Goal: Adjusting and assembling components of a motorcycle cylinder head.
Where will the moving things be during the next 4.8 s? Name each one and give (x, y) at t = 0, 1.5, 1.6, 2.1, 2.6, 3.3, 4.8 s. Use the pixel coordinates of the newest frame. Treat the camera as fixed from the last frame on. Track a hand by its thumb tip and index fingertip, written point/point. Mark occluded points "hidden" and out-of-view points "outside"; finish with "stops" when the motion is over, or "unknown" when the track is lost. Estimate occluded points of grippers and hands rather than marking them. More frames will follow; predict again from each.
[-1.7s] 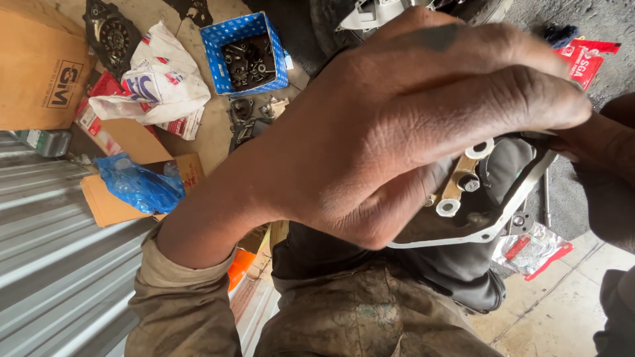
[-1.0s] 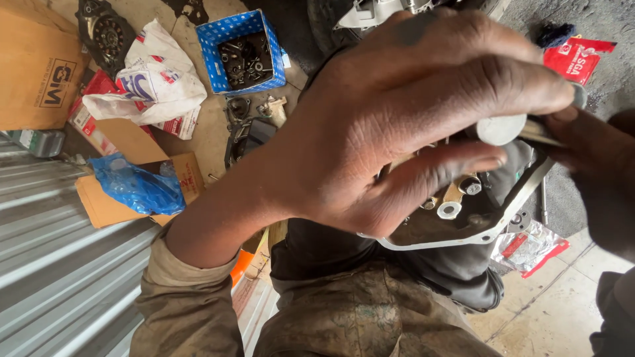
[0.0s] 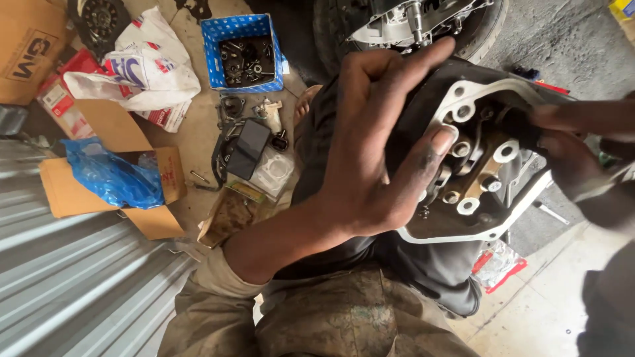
motorcycle cylinder head: (476, 159) (479, 164) (483, 165) (479, 173) (481, 192) (477, 182) (474, 161)
steel ring spanner: (595, 184) (543, 151) (539, 148) (500, 145) hidden hidden (584, 135)
round-knob tappet adjusting tool: hidden (412, 133) (438, 132) hidden hidden hidden hidden
left hand: (442, 136)/(431, 63) (457, 140)/(474, 75) (461, 136)/(489, 78) (492, 126)/(568, 81) (470, 143)/(550, 105) (493, 142)/(551, 135) (439, 188)/(392, 86)
right hand: (552, 152)/(542, 124) (579, 155)/(576, 158) (565, 171)/(570, 159) (512, 191)/(509, 157) (523, 166)/(524, 184) (521, 171)/(513, 180) (575, 189)/(589, 162)

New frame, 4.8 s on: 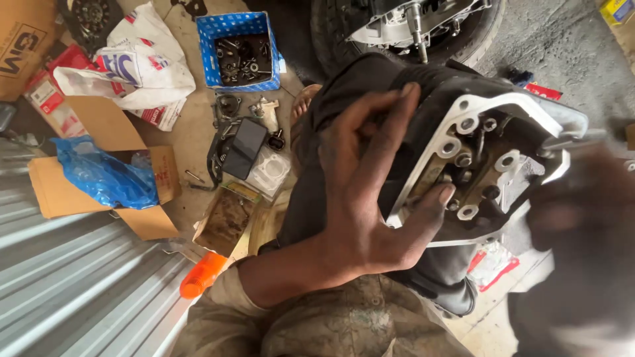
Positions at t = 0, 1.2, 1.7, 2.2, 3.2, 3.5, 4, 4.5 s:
motorcycle cylinder head: (481, 164) (479, 126) (474, 139) (474, 140) (484, 133) (478, 140) (491, 152) (490, 156)
steel ring spanner: (575, 142) (560, 178) (565, 136) (572, 120) (521, 115) (518, 128) (520, 137) (560, 181)
left hand: (445, 190)/(404, 91) (428, 142)/(425, 51) (432, 138)/(444, 44) (444, 133)/(445, 48) (443, 133)/(458, 70) (436, 149)/(465, 73) (434, 157)/(468, 85) (447, 151)/(475, 70)
right hand: (568, 193)/(580, 167) (538, 145)/(533, 124) (517, 169)/(503, 129) (507, 158)/(492, 101) (555, 122)/(560, 137) (561, 152)/(584, 127) (565, 144)/(553, 167) (511, 138)/(488, 104)

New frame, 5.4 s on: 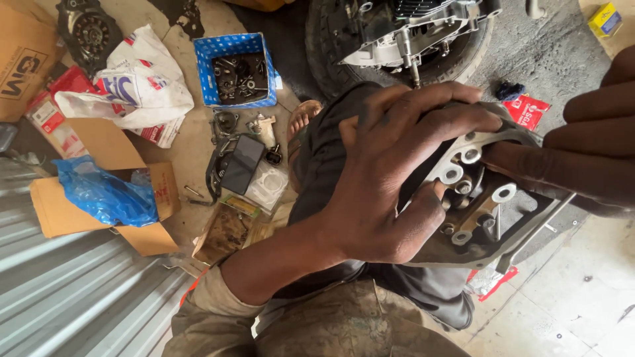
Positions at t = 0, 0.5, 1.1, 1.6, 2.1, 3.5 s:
motorcycle cylinder head: (486, 193) (478, 190) (490, 186) (482, 173) (486, 176) (523, 171)
steel ring spanner: (538, 228) (528, 232) (498, 150) (509, 162) (520, 157) hidden
left hand: (440, 190)/(477, 127) (432, 202)/(479, 135) (433, 193)/(473, 115) (454, 209)/(461, 98) (454, 232)/(463, 108) (529, 131)/(602, 86)
right hand: (510, 186)/(494, 169) (519, 193)/(489, 167) (532, 190)/(523, 150) (527, 189)/(525, 126) (534, 148)/(550, 103) (510, 148)/(524, 117)

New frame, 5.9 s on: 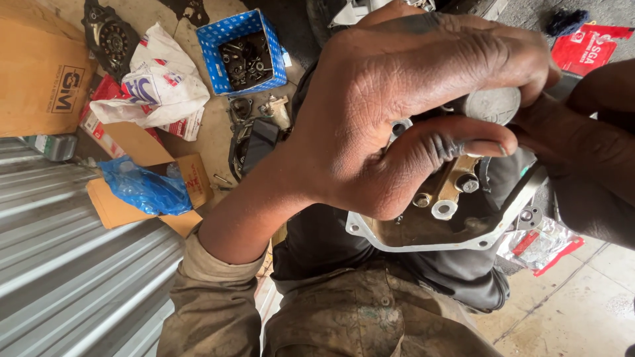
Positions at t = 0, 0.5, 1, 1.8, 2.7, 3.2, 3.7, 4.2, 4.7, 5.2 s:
motorcycle cylinder head: (456, 174) (469, 177) (476, 180) (419, 184) (417, 200) (430, 192) (395, 189) (412, 180) (408, 181) (411, 170)
steel ring spanner: hidden hidden hidden hidden hidden hidden (595, 144) (536, 160) (506, 164) (573, 136)
round-knob tappet adjusting tool: (491, 105) (501, 108) (533, 91) (494, 89) (510, 141) hidden hidden hidden hidden (357, 35)
left hand: (442, 129)/(524, 67) (480, 133)/(533, 73) (515, 125)/(558, 57) (500, 131)/(517, 81) (484, 160)/(528, 109) (446, 84)/(427, 81) (406, 61)/outside (443, 61)/(391, 8) (420, 74)/(384, 41) (428, 57)/(371, 30)

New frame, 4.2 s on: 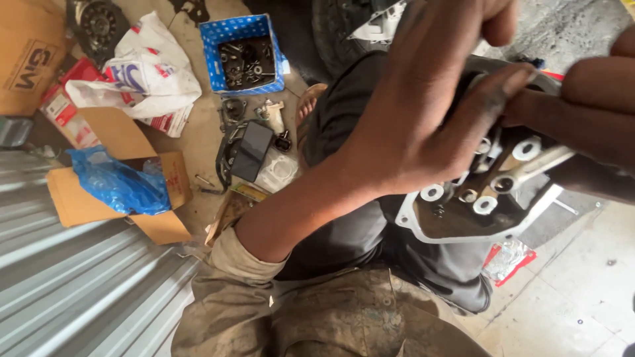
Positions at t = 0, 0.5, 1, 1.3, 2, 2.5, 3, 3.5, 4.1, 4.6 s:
motorcycle cylinder head: (491, 164) (482, 166) (490, 155) (487, 150) (484, 155) (483, 154) (480, 152) (475, 155) (466, 159) (475, 151)
steel ring spanner: (538, 166) (521, 165) (594, 140) (553, 154) (524, 102) (514, 99) (532, 134) (512, 154) (499, 158) (490, 158)
round-knob tappet adjusting tool: hidden hidden (451, 32) (443, 30) (445, 29) (441, 22) hidden hidden (412, 45) (416, 44)
left hand: (521, 64)/(507, 9) (498, 73)/(481, 40) (515, 58)/(470, 29) (508, 50)/(463, 31) (516, 55)/(471, 24) (515, 47)/(464, 33) (508, 66)/(468, 13) (478, 101)/(448, 67) (498, 96)/(485, 87) (502, 92)/(478, 81)
right hand: (553, 179)/(508, 110) (553, 168)/(495, 102) (528, 118)/(512, 68) (607, 102)/(601, 67) (549, 132)/(546, 98) (561, 152)/(531, 100) (533, 221)/(517, 201) (515, 293)/(518, 276) (502, 262)/(490, 260) (472, 269)/(454, 258)

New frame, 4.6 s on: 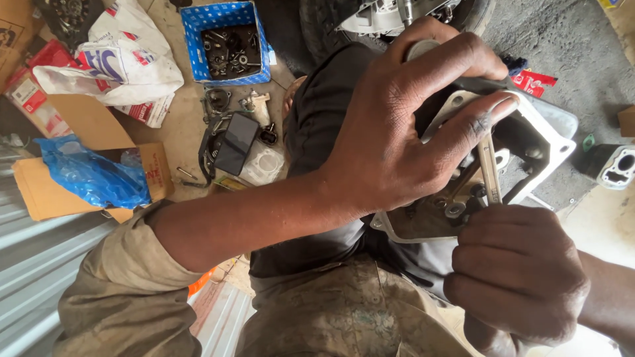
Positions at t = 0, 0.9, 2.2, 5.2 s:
motorcycle cylinder head: (476, 164) (514, 153) (489, 173) (470, 179)
left hand: (507, 105)/(482, 92) (519, 91)/(509, 71) (517, 87)/(486, 76) (500, 90)/(468, 92)
right hand: (469, 284)/(449, 271) (433, 294)/(424, 274) (605, 141)/(587, 137) (563, 187)/(567, 160)

